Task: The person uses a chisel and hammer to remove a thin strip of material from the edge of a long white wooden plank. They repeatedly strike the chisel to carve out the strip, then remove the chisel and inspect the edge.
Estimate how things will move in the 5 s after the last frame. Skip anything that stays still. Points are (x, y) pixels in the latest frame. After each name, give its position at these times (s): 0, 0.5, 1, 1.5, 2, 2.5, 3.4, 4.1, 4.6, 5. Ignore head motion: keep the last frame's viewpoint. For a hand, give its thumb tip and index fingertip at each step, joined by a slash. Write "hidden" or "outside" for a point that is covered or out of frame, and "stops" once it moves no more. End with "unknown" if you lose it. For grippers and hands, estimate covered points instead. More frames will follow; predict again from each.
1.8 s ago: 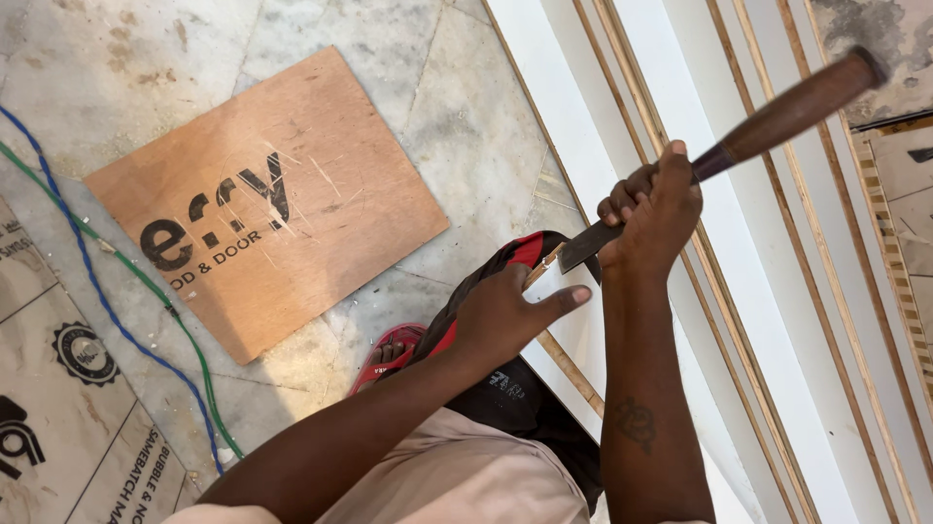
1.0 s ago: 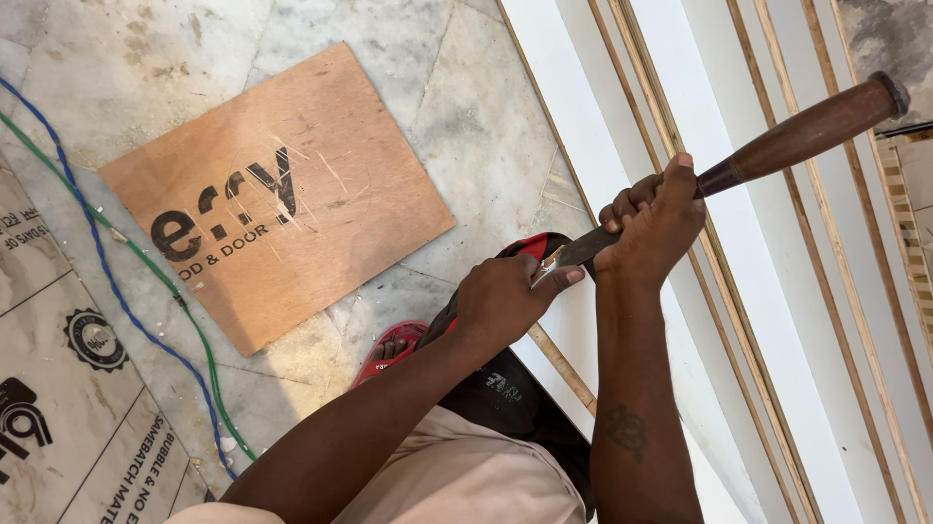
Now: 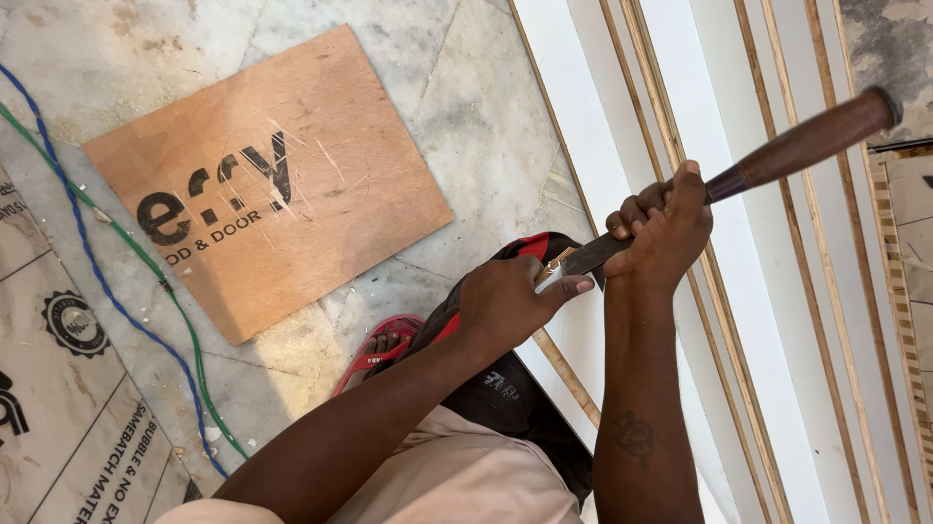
wooden-handled chisel: (720, 186) (718, 179) (726, 198) (725, 194) (730, 207) (768, 251) (528, 292) (567, 299) (555, 287) (555, 284)
long white plank with a wood strip: (589, 364) (590, 366) (587, 360) (590, 363) (584, 365) (574, 351) (574, 351) (683, 390) (692, 385) (695, 391)
left hand: (592, 288)/(524, 306) (591, 289)/(530, 298) (588, 278)/(527, 298) (592, 286)/(528, 306) (587, 276)/(530, 294) (545, 205)/(509, 246) (598, 207)/(575, 234) (635, 170)/(561, 194) (628, 184)/(586, 208) (631, 194)/(588, 214)
right hand: (692, 161)/(676, 200) (682, 159)/(669, 200) (702, 171)/(677, 209) (696, 168)/(678, 206) (712, 177)/(683, 217) (778, 227)/(707, 229) (547, 315)/(552, 279) (571, 285)/(536, 302) (558, 269)/(529, 286) (563, 266)/(531, 275)

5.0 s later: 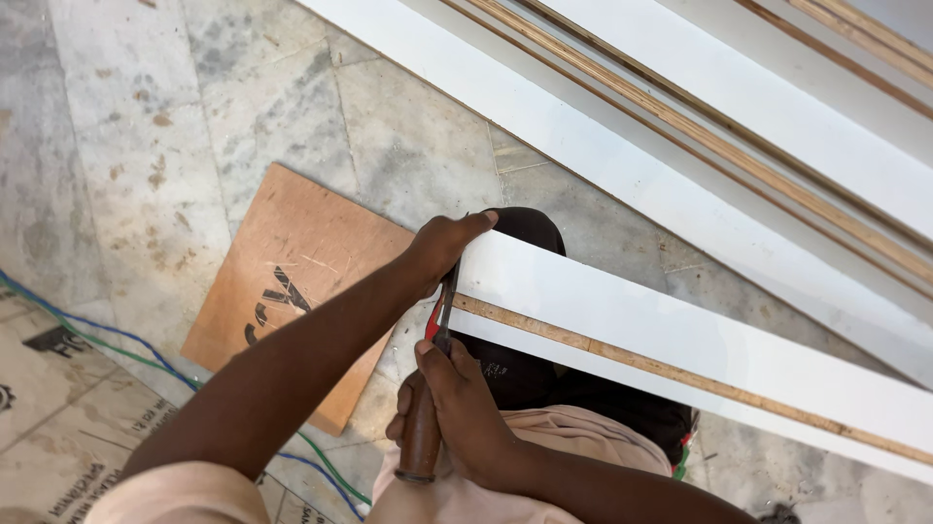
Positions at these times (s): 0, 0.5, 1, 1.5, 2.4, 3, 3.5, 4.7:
wooden-handled chisel: (436, 355) (447, 344) (451, 327) (507, 307) (453, 335) (464, 339) (469, 340) (469, 333)
long white plank with a wood strip: (688, 357) (692, 366) (694, 371) (685, 403) (708, 370) (712, 366) (716, 368) (723, 364)
left hand: (494, 211)/(491, 244) (464, 186)/(485, 242) (465, 188)/(481, 244) (475, 200)/(499, 250) (496, 212)/(480, 257) (485, 229)/(476, 267) (502, 215)/(486, 266) (505, 216)/(495, 256)
right hand: (420, 341)/(417, 358) (425, 343)/(430, 361) (426, 343)/(432, 343) (485, 325)/(494, 320) (443, 340)/(455, 342) (454, 337)/(458, 352) (457, 344)/(468, 353) (458, 340)/(468, 344)

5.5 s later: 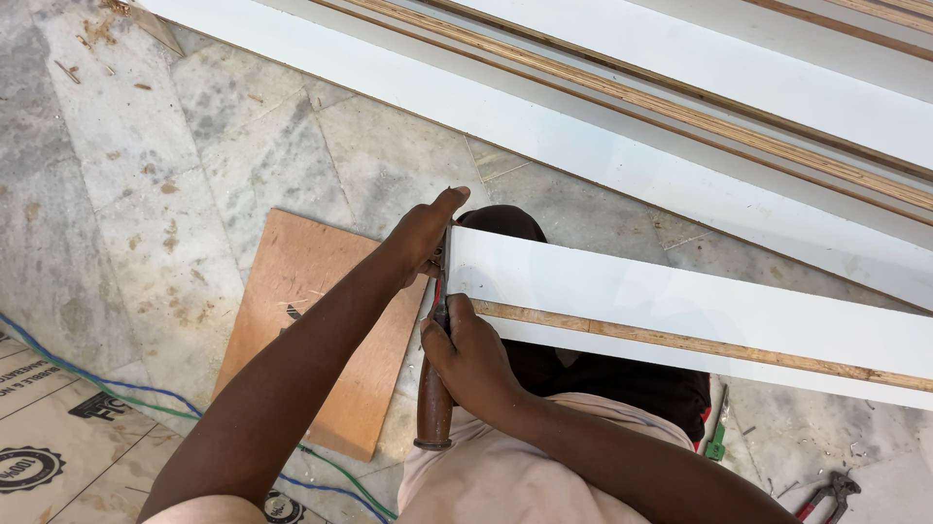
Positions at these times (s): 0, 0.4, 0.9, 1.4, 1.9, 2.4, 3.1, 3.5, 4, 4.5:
wooden-handled chisel: (440, 320) (441, 317) (446, 321) (448, 317) (418, 326) (423, 357) (422, 346) (421, 347) (433, 341) (442, 319)
long white plank with a wood strip: (688, 323) (691, 326) (693, 322) (700, 314) (639, 356) (658, 373) (661, 370) (667, 361) stops
left hand: (463, 190)/(466, 235) (473, 203)/(465, 245) (475, 180)/(476, 235) (470, 176)/(477, 233) (404, 396)/(391, 338) (405, 425)/(404, 367) (406, 407)/(404, 350) (408, 404)/(407, 346) (418, 397)/(416, 342) (423, 375)/(422, 318)
right hand: (426, 324)/(443, 331) (427, 323)/(443, 326) (431, 328)/(448, 330) (435, 323)/(448, 325) (410, 338)/(419, 350) (551, 249)/(571, 260) (553, 245)/(576, 262) stops

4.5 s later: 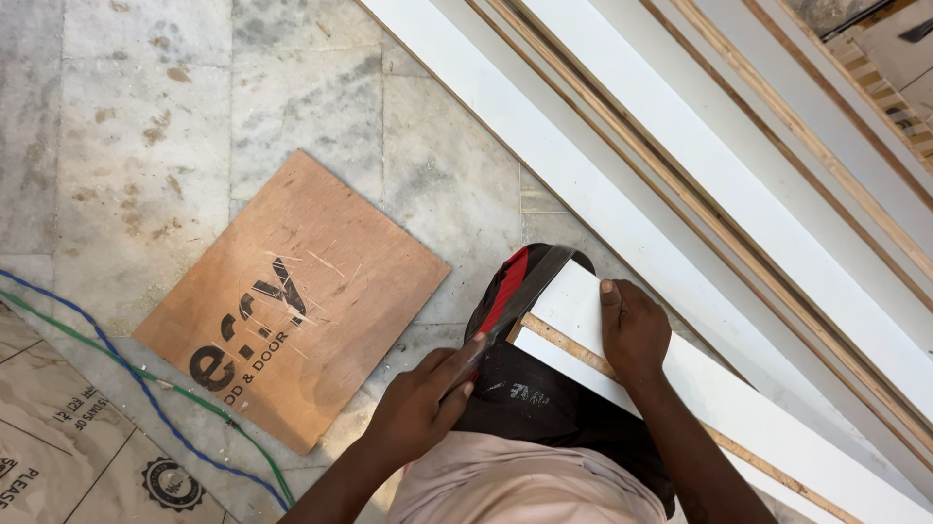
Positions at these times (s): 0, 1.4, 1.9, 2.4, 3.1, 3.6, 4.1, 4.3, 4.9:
wooden-handled chisel: (493, 339) (479, 366) (482, 347) (481, 349) (491, 330) (492, 344) (494, 325) (492, 337) (503, 333)
long white plank with a wood strip: (700, 412) (713, 404) (715, 414) (709, 403) (717, 397) (725, 407) (748, 392) stops
left hand: (463, 392)/(473, 335) (451, 422)/(459, 369) (456, 397)/(464, 345) (459, 396)/(470, 345) (472, 378)/(481, 327) (471, 390)/(480, 340) (474, 366)/(482, 322) (474, 384)/(485, 333) (487, 379)/(496, 328)
right hand: (606, 283)/(607, 296) (609, 278)/(611, 282) (609, 278)/(612, 286) (616, 269)/(618, 277) (621, 264)/(623, 273) (628, 267)/(629, 274) (620, 253)/(628, 252) (624, 248)/(625, 255) (625, 246)/(627, 254)

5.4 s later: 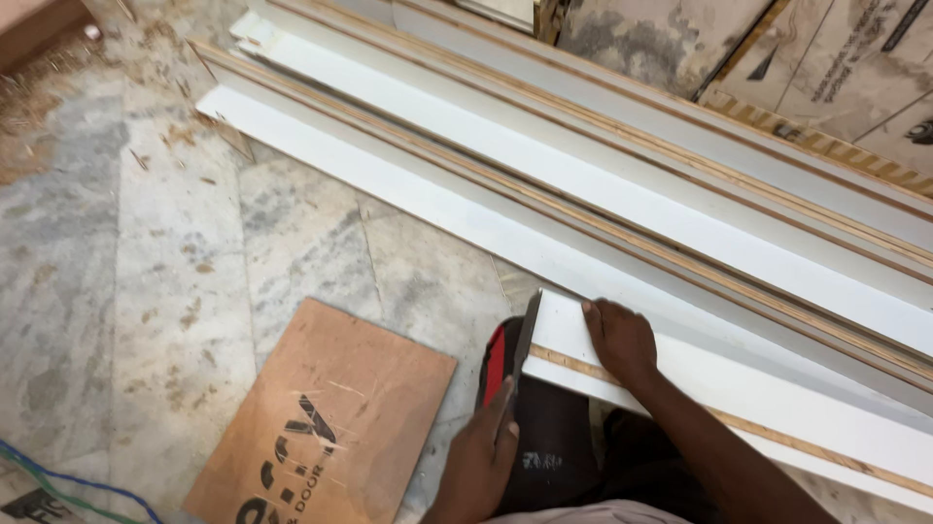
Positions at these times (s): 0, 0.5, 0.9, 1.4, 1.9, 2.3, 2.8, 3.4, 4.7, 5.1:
wooden-handled chisel: (512, 386) (506, 399) (503, 389) (502, 385) (499, 387) (499, 380) (492, 380) (490, 385) (488, 392) (490, 400)
left hand: (507, 433)/(503, 385) (508, 430)/(505, 381) (504, 421)/(501, 380) (499, 429)/(492, 380) (495, 424)/(497, 373) (492, 418)/(491, 373) (486, 417)/(486, 369) (489, 419)/(486, 372) (482, 426)/(485, 378) (488, 433)/(487, 386)

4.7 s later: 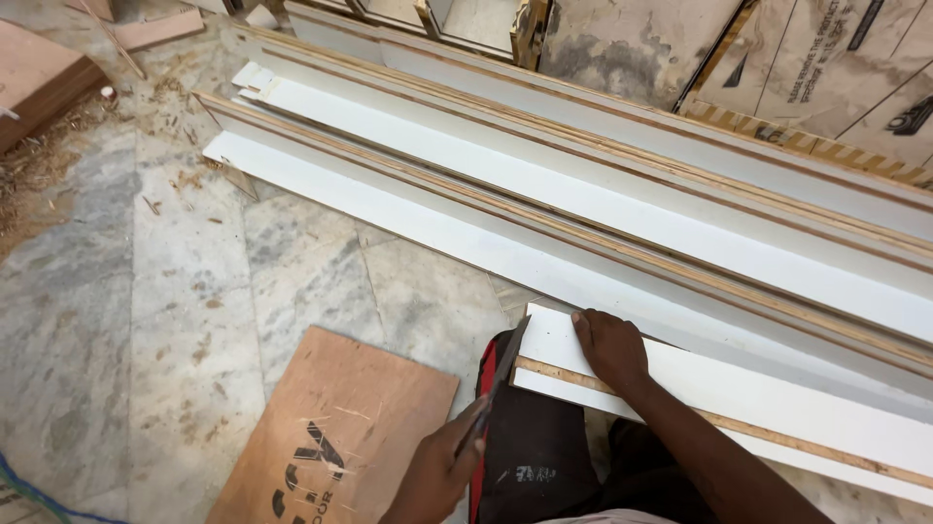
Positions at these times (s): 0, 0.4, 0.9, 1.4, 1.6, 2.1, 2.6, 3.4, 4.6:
wooden-handled chisel: (487, 406) (489, 414) (489, 396) (489, 423) (487, 406) (542, 381) (590, 379) (582, 389) (692, 465)
long white plank with a wood strip: (722, 408) (721, 404) (720, 403) (724, 412) (723, 419) (682, 419) (668, 414) (646, 413) (804, 408)
left hand: (480, 440)/(484, 393) (488, 448)/(487, 401) (484, 430)/(483, 388) (484, 465)/(486, 420) (485, 450)/(472, 396) (553, 439)/(526, 374) (503, 305)/(509, 298) (499, 333)/(508, 320) (511, 329)/(502, 337)
right hand: (576, 315)/(582, 325) (579, 313)/(587, 321) (581, 312)/(586, 320) (576, 320)/(583, 326) (571, 324)/(577, 326) (573, 326)/(560, 330) (598, 341)/(578, 356) (578, 350)/(576, 361) (682, 412)/(689, 418)

